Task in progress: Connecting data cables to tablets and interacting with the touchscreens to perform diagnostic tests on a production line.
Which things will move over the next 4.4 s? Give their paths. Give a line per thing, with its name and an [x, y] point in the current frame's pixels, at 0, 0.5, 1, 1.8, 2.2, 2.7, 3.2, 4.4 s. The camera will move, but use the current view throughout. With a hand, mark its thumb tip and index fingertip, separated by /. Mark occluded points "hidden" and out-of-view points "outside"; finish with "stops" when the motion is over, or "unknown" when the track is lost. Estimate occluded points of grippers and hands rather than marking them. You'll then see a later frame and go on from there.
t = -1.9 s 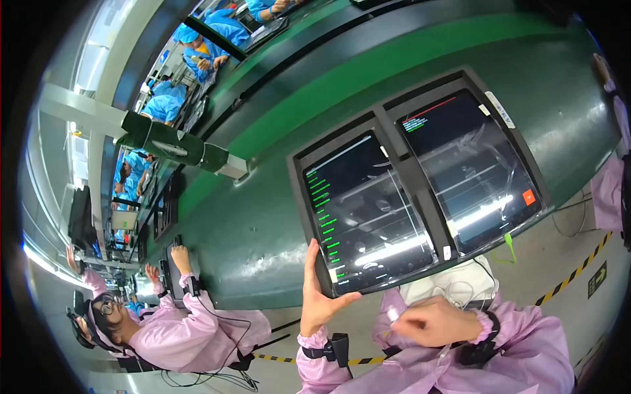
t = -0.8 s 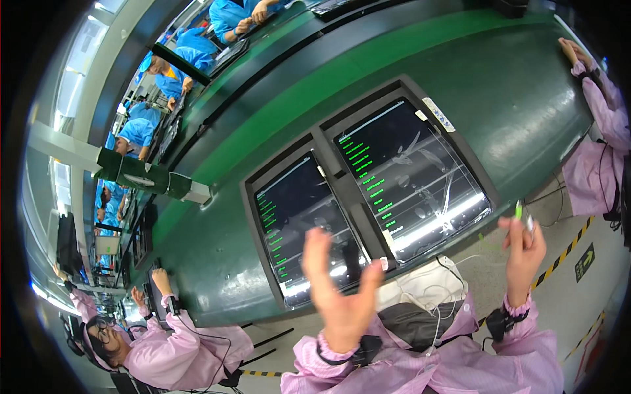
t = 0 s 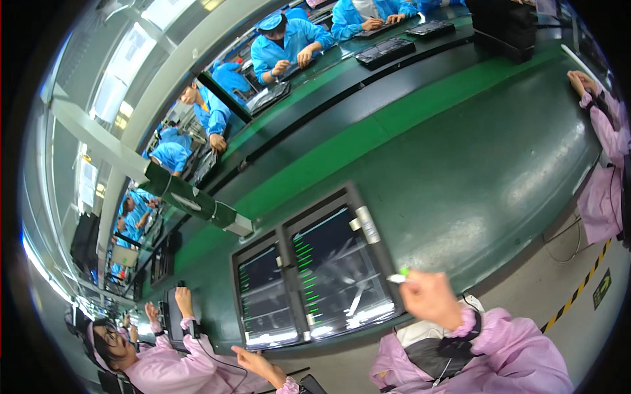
black foam tray holding two tablets: [304, 276] [209, 298] stops
green and white cables: [401, 276] [400, 262] [418, 182] [386, 203] [385, 204] [384, 198] [371, 223] [376, 222]
left hand: [232, 348]/[241, 347] [327, 254]/[319, 250] [393, 188]/[392, 192] [379, 210]/[378, 211] [378, 211]/[377, 211] [357, 203]/[362, 209] [341, 210]/[344, 213] [346, 207]/[353, 211]
right hand: [405, 281]/[412, 285] [394, 270]/[402, 278] [416, 186]/[426, 197] [385, 207]/[393, 209] [386, 208]/[393, 209] [382, 204]/[391, 207] [361, 268]/[375, 246] [368, 259]/[377, 239]

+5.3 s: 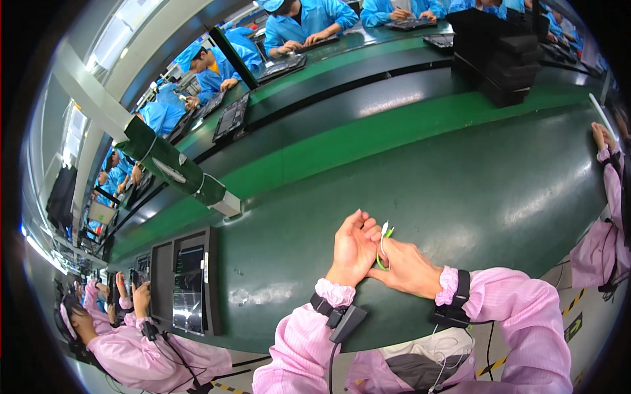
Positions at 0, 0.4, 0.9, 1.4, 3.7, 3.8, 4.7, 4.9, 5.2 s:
left hand: [357, 210]/[363, 217] [355, 219]/[360, 227] [361, 227]/[363, 233] stops
right hand: [371, 272]/[382, 251] [381, 256]/[391, 250] [376, 263]/[390, 259] stops

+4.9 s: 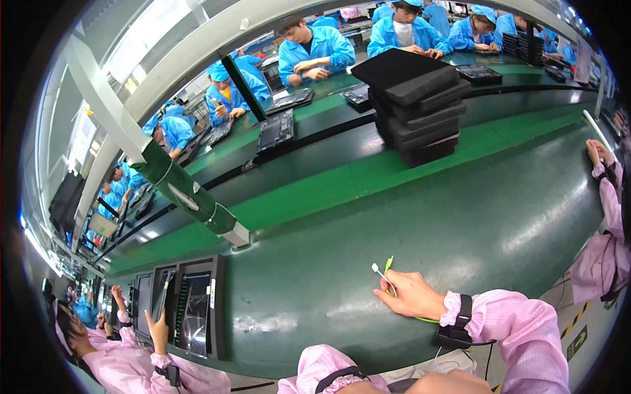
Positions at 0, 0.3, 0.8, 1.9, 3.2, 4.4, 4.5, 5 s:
green and white cables: [384, 269] [383, 268] hidden [384, 269] hidden [369, 270] stops

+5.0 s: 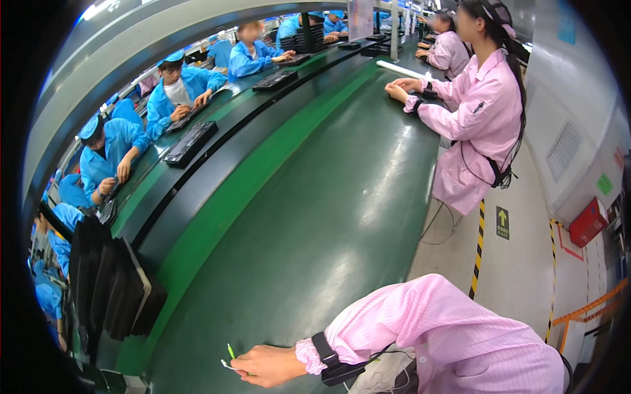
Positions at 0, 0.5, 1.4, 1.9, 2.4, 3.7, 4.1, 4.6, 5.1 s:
green and white cables: [230, 359] [226, 358] [228, 359] [228, 359] [236, 348] [238, 340] stops
left hand: outside outside [222, 385]/[236, 372] [237, 358]/[249, 346] outside [226, 344]/[234, 350] stops
right hand: [247, 376]/[246, 370] [244, 378]/[243, 372] [244, 380]/[246, 374] [244, 379]/[245, 375] [252, 365]/[246, 355] [248, 355]/[241, 345] stops

